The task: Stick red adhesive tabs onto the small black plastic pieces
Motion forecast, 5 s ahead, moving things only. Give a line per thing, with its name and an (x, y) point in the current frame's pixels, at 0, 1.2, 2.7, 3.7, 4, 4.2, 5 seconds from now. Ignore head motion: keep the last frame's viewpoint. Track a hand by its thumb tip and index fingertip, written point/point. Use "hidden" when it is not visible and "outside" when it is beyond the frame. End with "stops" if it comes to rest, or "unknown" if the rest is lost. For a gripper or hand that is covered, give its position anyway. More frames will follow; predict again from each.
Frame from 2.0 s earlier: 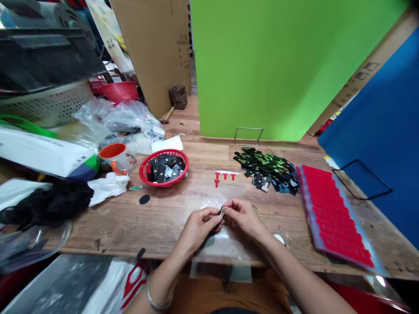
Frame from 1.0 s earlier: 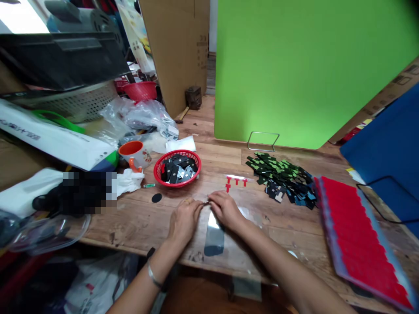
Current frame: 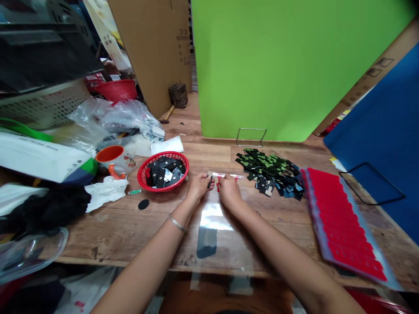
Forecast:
small black plastic piece: (210, 182) (229, 223) (231, 220) (233, 225) (232, 226) (229, 228) hidden
red T-shaped adhesive tab: (219, 186) (238, 221) (235, 219) (235, 222) (234, 223) (232, 224) hidden
left hand: (213, 177)/(211, 179) (234, 228)/(230, 217) (238, 228)/(236, 219) (239, 228)/(237, 221) (237, 229)/(237, 222) (234, 231)/(235, 223) (227, 218)/(230, 212)
right hand: (221, 184)/(217, 185) (238, 223)/(242, 220) (234, 222)/(236, 219) (239, 220)/(240, 222) (239, 219)/(244, 208) (237, 216)/(235, 225) (268, 187)/(275, 181)

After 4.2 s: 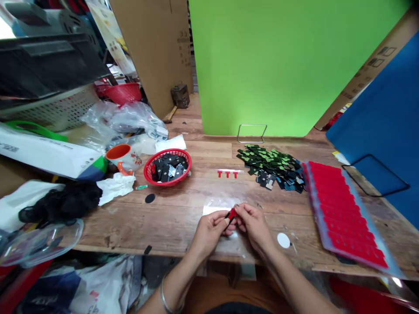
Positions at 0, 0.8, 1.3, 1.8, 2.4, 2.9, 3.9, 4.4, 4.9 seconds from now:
small black plastic piece: hidden (271, 178) (250, 195) (202, 203) (195, 207) (191, 210) (226, 170) stops
left hand: (234, 219)/(235, 214) (228, 208)/(230, 203) (241, 203)/(245, 210) (201, 207)/(204, 204) (190, 210)/(193, 207) (186, 212)/(190, 210) (227, 169)/(227, 169) stops
right hand: (237, 206)/(236, 215) (268, 181)/(275, 175) (258, 193)/(259, 193) (226, 220)/(219, 219) (202, 206)/(198, 207) (194, 212)/(190, 210) (239, 172)/(238, 171) unknown

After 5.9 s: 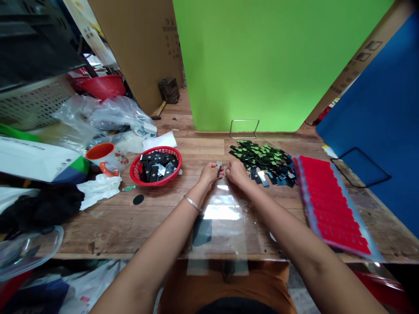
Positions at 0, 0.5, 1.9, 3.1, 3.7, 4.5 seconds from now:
small black plastic piece: (219, 167) (217, 167) (227, 210) (228, 210) (229, 211) (228, 214)
red T-shaped adhesive tab: (233, 175) (236, 179) (231, 210) (230, 208) (230, 209) (229, 211)
left hand: (222, 163)/(223, 166) (220, 165)/(221, 166) (232, 218)/(231, 206) (233, 212)/(230, 207) stops
right hand: (228, 170)/(227, 169) (236, 179)/(240, 179) (231, 211)/(233, 209) (234, 205)/(234, 207) (234, 205)/(235, 207) (231, 207)/(239, 192)

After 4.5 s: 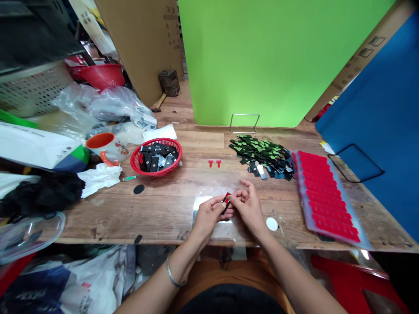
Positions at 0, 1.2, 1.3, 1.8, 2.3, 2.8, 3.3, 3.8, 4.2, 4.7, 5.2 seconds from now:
small black plastic piece: hidden hidden hidden hidden hidden (216, 186) (216, 191) (229, 202) (229, 202) (206, 159) (208, 156)
left hand: (229, 203)/(229, 198) (171, 161)/(169, 152) (188, 178)/(190, 171) (208, 205)/(212, 194) (207, 207)/(211, 197) (207, 206)/(202, 186) (214, 193)/(214, 194) (227, 202)/(225, 200) (231, 205)/(228, 205) (207, 159)/(208, 160) (211, 155)/(210, 157)
right hand: (229, 196)/(237, 183) (228, 178)/(226, 181) (225, 172)/(223, 173) (233, 148)/(232, 147) (243, 151)/(242, 154) (223, 186)/(219, 185) (223, 185)/(221, 189) (237, 193)/(232, 191) (233, 197)/(232, 198) (223, 162)/(219, 163) (221, 161)/(220, 159)

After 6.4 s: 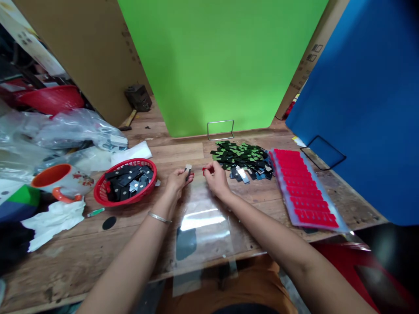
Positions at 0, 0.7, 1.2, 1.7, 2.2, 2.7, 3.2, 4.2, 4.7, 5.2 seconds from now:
small black plastic piece: (189, 172) (210, 214) (212, 214) (213, 214) (212, 215) (214, 216) (213, 214) hidden hidden hidden
red T-shaped adhesive tab: (204, 170) (217, 210) (216, 211) (216, 211) (214, 212) (215, 212) (215, 208) hidden hidden hidden
left hand: (192, 170)/(189, 171) (215, 219)/(213, 210) (216, 219)/(216, 210) (217, 219)/(216, 209) (215, 215)/(215, 211) (217, 216)/(217, 211) (216, 216)/(216, 211) (182, 210)/(182, 198) (196, 226)/(196, 210) (193, 216)/(192, 205)
right hand: (207, 171)/(206, 170) (216, 212)/(221, 210) (215, 213)/(218, 211) (215, 214)/(217, 211) (217, 215)/(216, 213) (220, 210)/(219, 210) (216, 209)/(218, 205) (215, 205)/(211, 207) (197, 175)/(195, 177) (194, 175)/(195, 174)

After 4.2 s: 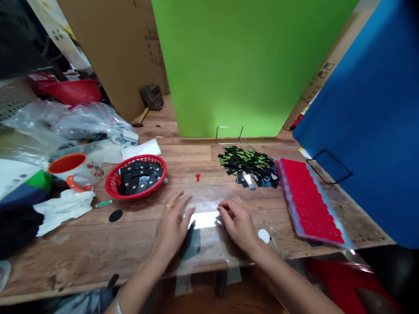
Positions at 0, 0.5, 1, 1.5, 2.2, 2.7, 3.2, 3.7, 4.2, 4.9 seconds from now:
small black plastic piece: hidden hidden hidden hidden hidden hidden hidden (252, 179) (208, 229) (214, 229)
red T-shaped adhesive tab: (198, 177) (198, 177) (198, 176) (197, 177) (201, 176) (144, 215) (219, 168) (266, 166) (229, 210) (218, 223)
left hand: (190, 208)/(191, 197) (202, 227)/(203, 211) (199, 216)/(199, 205) (194, 182)/(195, 176) (196, 184)/(195, 175) (208, 182)/(210, 171) (220, 198)/(223, 190) (217, 212)/(219, 212) (213, 220)/(215, 220) (223, 236)/(222, 222)
right hand: (223, 207)/(220, 209) (204, 176)/(202, 178) (201, 176)/(202, 175) (200, 176)/(199, 178) (205, 175)/(203, 175) (174, 253)/(152, 222) (217, 217)/(227, 170) (257, 183)/(267, 165) (227, 223)/(231, 209) (218, 227)/(221, 223)

